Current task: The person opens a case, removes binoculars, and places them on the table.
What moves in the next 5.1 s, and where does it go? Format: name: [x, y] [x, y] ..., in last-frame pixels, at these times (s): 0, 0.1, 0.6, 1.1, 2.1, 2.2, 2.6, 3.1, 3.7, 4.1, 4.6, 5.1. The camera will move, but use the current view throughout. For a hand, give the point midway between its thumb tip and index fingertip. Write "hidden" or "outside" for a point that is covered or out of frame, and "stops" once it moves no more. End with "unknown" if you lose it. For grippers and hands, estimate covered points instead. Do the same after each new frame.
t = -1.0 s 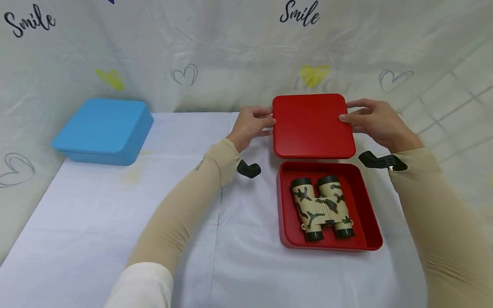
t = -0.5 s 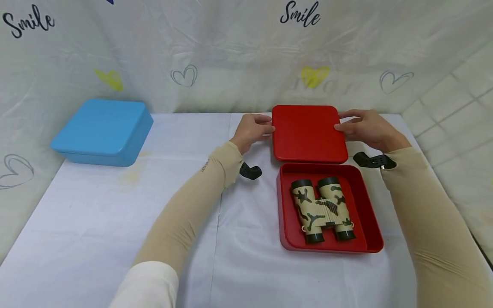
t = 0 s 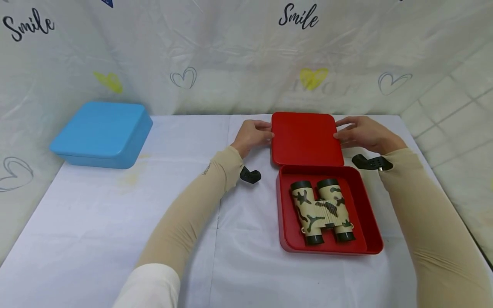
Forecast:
left hand: [279, 131] [280, 133] [281, 137] [282, 138] [288, 147] [289, 149] [289, 157] [291, 172] [293, 189] [289, 192] [285, 189] [285, 189]
right hand: [341, 129] [341, 131] [342, 135] [342, 138] [354, 134] [355, 135] [354, 144] [356, 157] [352, 177] [342, 190] [331, 202] [327, 213]

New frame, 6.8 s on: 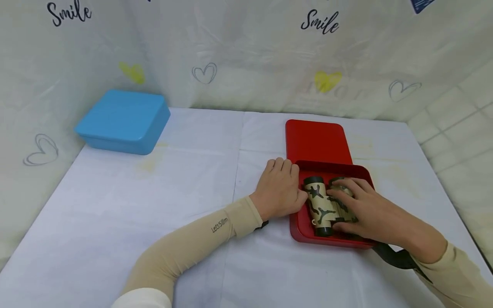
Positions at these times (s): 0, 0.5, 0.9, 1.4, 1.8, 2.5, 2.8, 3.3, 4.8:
camouflage binoculars: [332, 206] [333, 207] [332, 206] [332, 207] [332, 206] [333, 206] [334, 205] [338, 202] [356, 189]
right hand: [337, 212] [340, 213] [337, 213] [337, 213] [338, 212] [339, 210] [340, 210] [344, 207] [365, 196]

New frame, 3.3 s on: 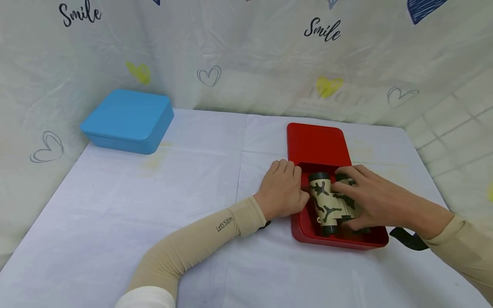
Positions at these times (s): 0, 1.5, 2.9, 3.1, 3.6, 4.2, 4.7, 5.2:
camouflage binoculars: [338, 204] [357, 191] [373, 182] [376, 181] [381, 179] [386, 180] [391, 178] [395, 177]
right hand: [344, 208] [364, 197] [380, 191] [383, 190] [389, 187] [394, 188] [397, 187] [404, 187]

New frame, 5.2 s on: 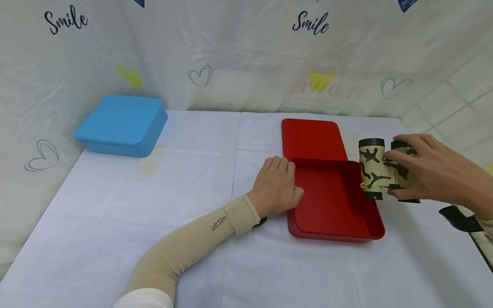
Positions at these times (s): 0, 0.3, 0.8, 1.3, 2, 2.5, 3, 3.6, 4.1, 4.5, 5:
camouflage binoculars: [388, 170] [393, 169] [399, 169] [405, 172] [402, 178] [400, 185] [395, 188] [392, 189] [390, 187] stops
right hand: [397, 180] [402, 178] [408, 177] [415, 179] [412, 184] [407, 190] [401, 193] [397, 194] [392, 192] [389, 191] [388, 190]

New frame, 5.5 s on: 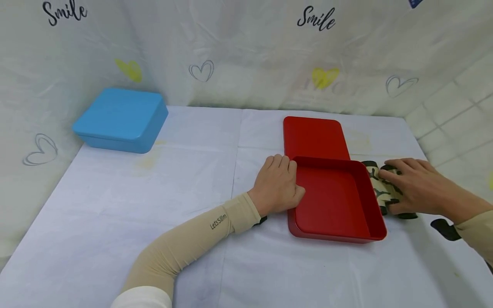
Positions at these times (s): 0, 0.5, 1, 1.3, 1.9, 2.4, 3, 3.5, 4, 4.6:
left hand: [297, 181] [298, 182] [300, 181] [297, 176] [267, 155] [232, 145] [200, 138] [181, 131] [164, 123] [142, 116]
right hand: [390, 191] [393, 194] [399, 185] [397, 166] [365, 144] [336, 126] [294, 115] [265, 113] [243, 111] [220, 110]

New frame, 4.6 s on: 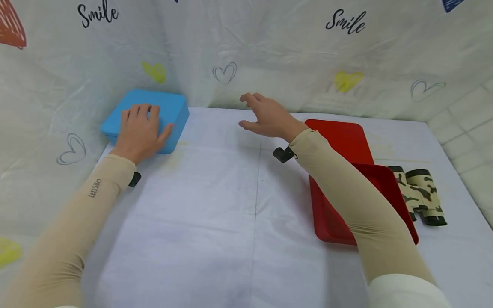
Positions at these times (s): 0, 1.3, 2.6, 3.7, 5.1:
blue tin box: [146, 121] [148, 120] [149, 121] [156, 123] [162, 128]
left hand: [169, 117] [138, 112] [133, 116] [136, 128] [140, 135]
right hand: [247, 112] [191, 121] [179, 127] [187, 126] [196, 132]

